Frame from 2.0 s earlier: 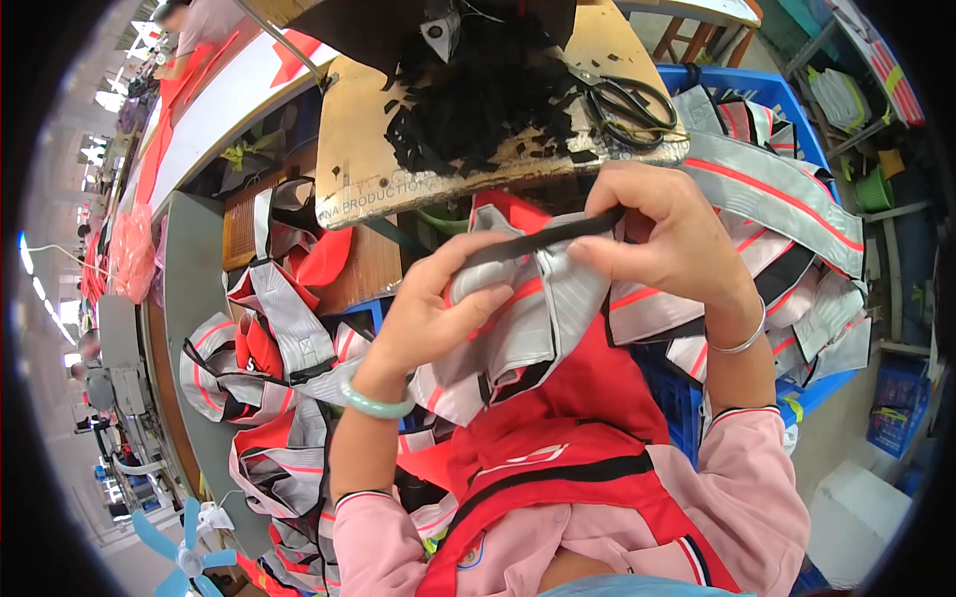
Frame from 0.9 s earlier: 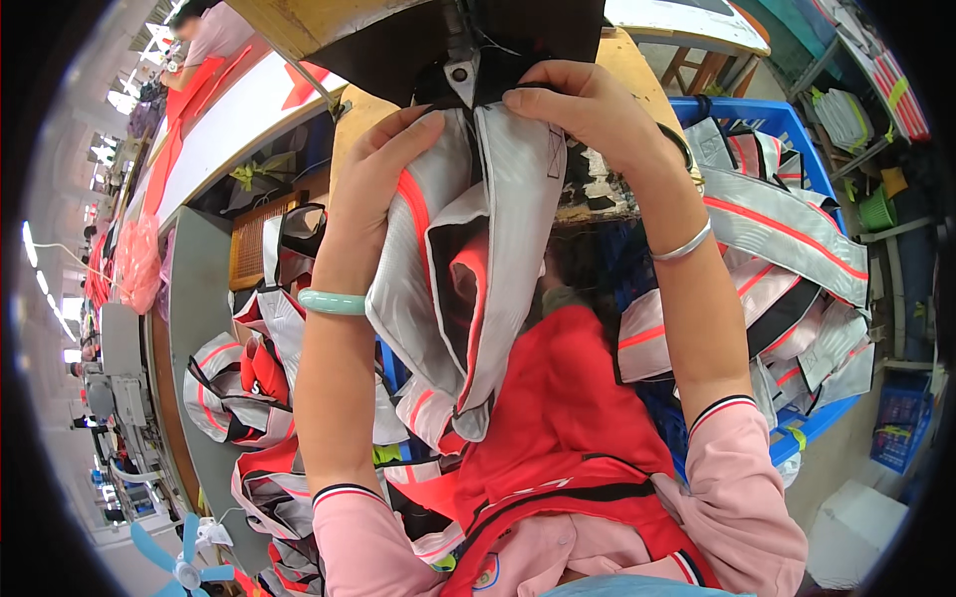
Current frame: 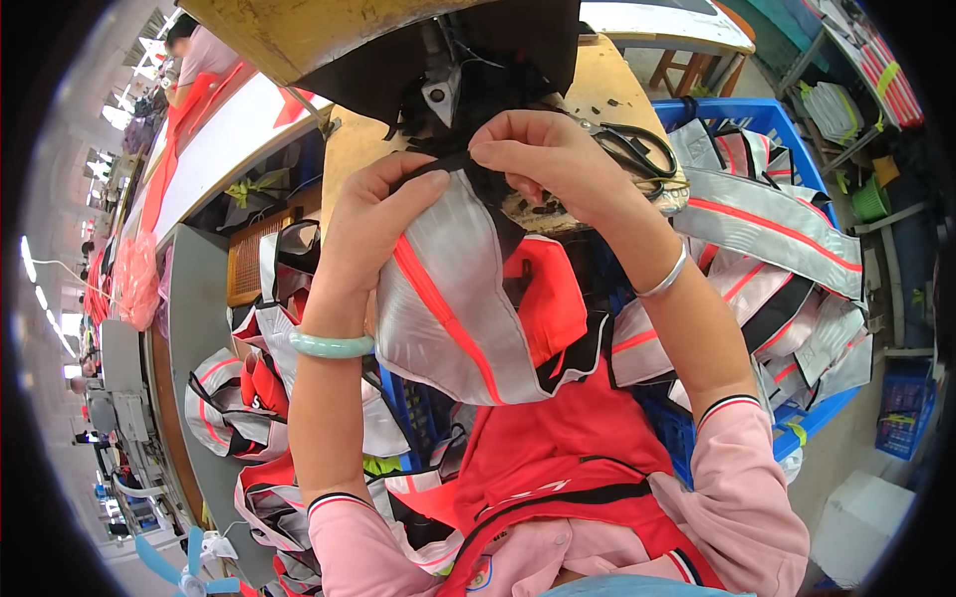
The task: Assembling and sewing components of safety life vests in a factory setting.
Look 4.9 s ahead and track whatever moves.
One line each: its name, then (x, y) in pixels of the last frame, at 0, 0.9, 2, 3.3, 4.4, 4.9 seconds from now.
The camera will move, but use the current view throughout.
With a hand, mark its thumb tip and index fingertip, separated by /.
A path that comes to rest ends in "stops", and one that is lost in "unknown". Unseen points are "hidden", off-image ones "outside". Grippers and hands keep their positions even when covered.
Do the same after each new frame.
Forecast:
grey, red and black safety vest: (481, 296) (478, 273) (554, 366) (455, 288) (505, 379) (487, 288)
left hand: (439, 179)/(441, 171) (430, 142)/(432, 137) (477, 323)/(474, 297) (385, 157)/(398, 172) (438, 301)/(427, 290) (409, 157)/(411, 166)
right hand: (478, 149)/(477, 157) (467, 111)/(462, 116) (547, 278)/(551, 257) (494, 114)/(497, 115) (541, 264)/(539, 258) (484, 136)/(491, 141)

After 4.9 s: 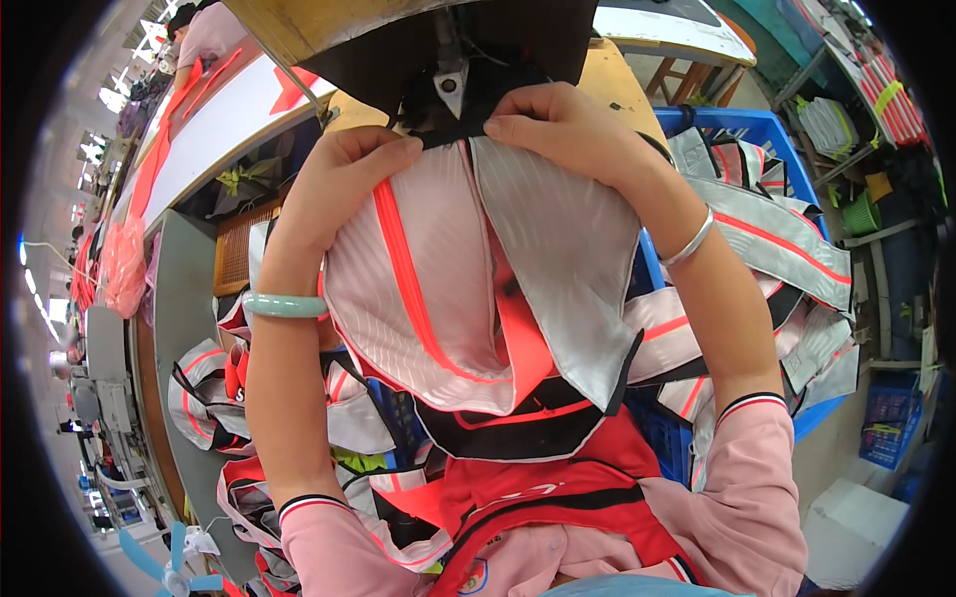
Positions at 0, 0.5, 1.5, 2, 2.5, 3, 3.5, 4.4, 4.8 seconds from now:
grey, red and black safety vest: (485, 284) (485, 274) (560, 381) (531, 421) (523, 406) (548, 371) (537, 415) (539, 377) (510, 319)
left hand: (414, 147)/(414, 156) (391, 128)/(398, 138) (525, 342)/(501, 294) (471, 376)/(479, 359) (503, 358)/(481, 306) (506, 311)/(473, 253) (502, 353)/(524, 324) (470, 277)/(468, 272) (440, 165)/(444, 174)
right hand: (491, 130)/(496, 136) (508, 113)/(510, 118) (532, 329)/(539, 321) (553, 362)/(549, 345) (523, 327)/(528, 310) (547, 254)/(542, 246) (546, 361)/(545, 343) (543, 259)/(541, 240) (508, 168)/(508, 163)

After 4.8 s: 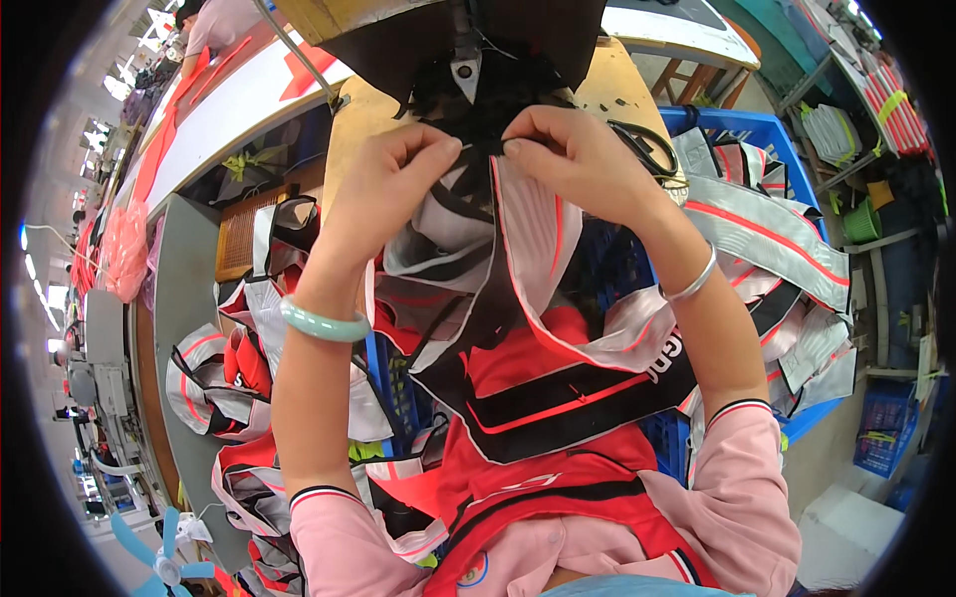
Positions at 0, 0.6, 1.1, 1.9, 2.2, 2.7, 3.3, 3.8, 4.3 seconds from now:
grey, red and black safety vest: (515, 298) (511, 276) (503, 273) (497, 424) (495, 442) (482, 400) (515, 311) (513, 288) (517, 287)
left hand: (453, 146)/(456, 157) (436, 106)/(441, 107) (403, 80)/(415, 85) (394, 368)/(393, 325) (465, 485)/(479, 358) (433, 271)/(433, 263) (463, 159)/(460, 160) (450, 127)/(452, 127) (440, 113)/(443, 111)
right hand: (518, 152)/(518, 149) (492, 106)/(489, 113) (518, 84)/(514, 87) (488, 329)/(469, 310) (436, 353)/(409, 335) (489, 250)/(474, 234) (498, 148)/(499, 151) (483, 115)/(481, 123) (479, 102)/(471, 108)

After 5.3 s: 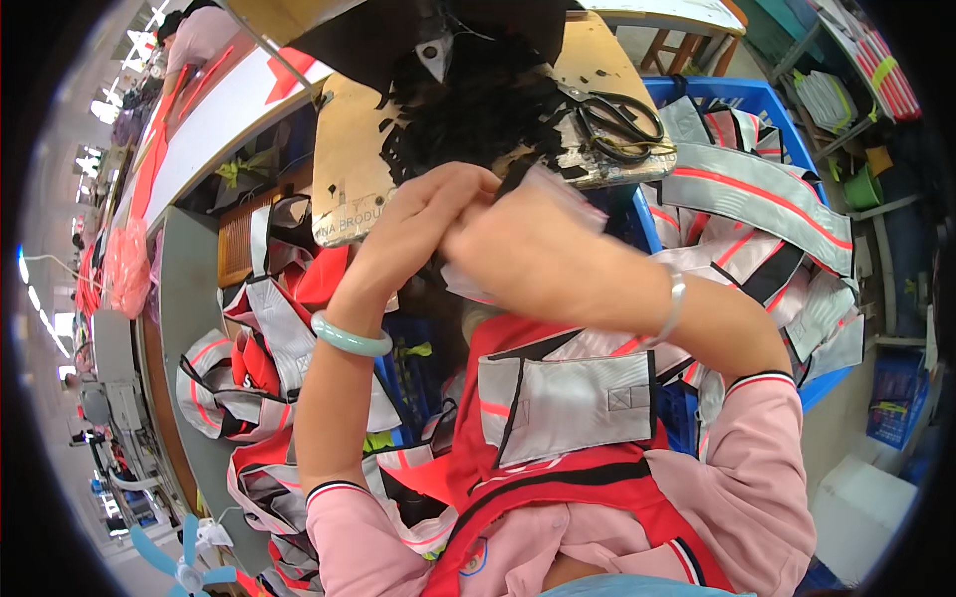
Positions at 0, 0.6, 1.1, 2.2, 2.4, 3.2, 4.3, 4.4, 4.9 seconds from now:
grey, red and black safety vest: (560, 358) (499, 281) (481, 254) (471, 271) (470, 263) (474, 249) (503, 277) (496, 266) (487, 246)
left hand: (480, 195)/(485, 189) (423, 175)/(418, 178) (378, 111)/(391, 125) (412, 145)/(407, 142) (407, 130)/(402, 137) (394, 116)/(399, 130) (436, 178)/(425, 175) (427, 159)/(415, 157) (406, 107)/(402, 108)
right hand: (489, 271)/(477, 252) (514, 135)/(523, 128) (479, 80)/(483, 90) (466, 105)/(471, 113) (461, 94)/(463, 101) (473, 57)/(466, 67) (539, 133)/(554, 128) (528, 119)/(543, 113) (504, 73)/(522, 70)

